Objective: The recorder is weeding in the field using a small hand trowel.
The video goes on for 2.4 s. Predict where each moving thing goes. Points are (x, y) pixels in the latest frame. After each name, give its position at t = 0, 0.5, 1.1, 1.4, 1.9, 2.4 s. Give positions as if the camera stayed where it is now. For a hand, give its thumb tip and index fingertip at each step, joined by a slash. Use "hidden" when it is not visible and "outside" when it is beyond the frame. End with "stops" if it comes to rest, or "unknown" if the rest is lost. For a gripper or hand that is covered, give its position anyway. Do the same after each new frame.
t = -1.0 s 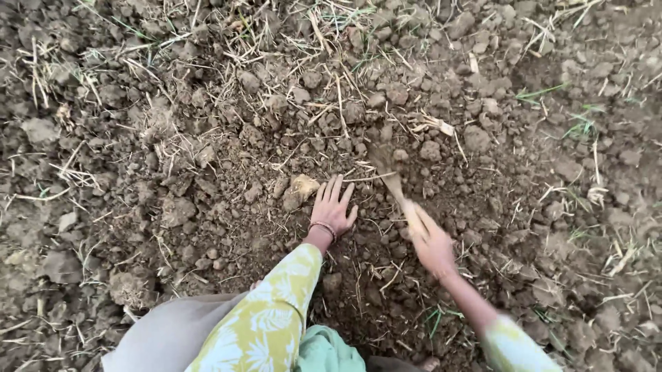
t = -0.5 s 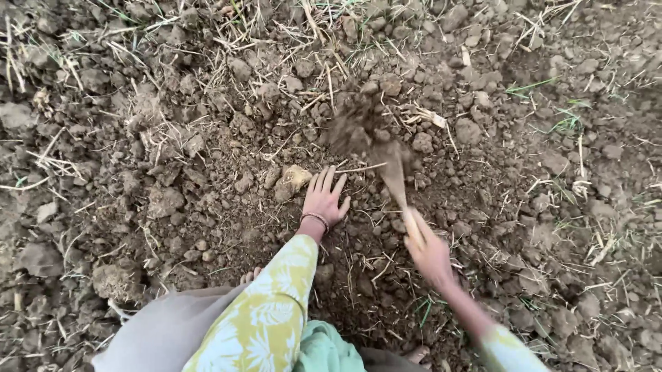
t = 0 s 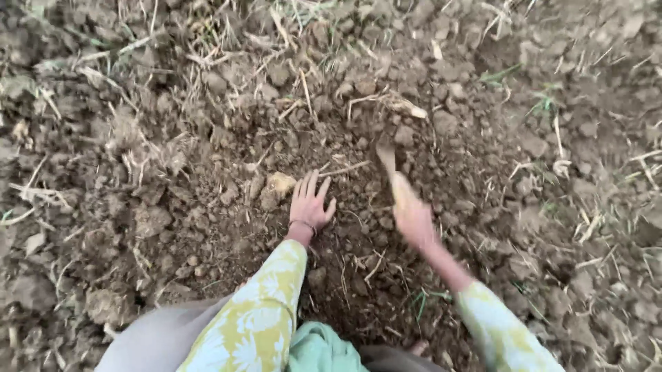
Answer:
small hand trowel with wooden handle: (393, 174) (407, 169) (424, 161) (427, 194) (438, 166) (455, 160)
right hand: (400, 208)/(408, 181) (407, 196)/(418, 169) (421, 184)/(433, 163) (428, 230)/(438, 201) (439, 201)/(443, 179) (452, 188)/(464, 169)

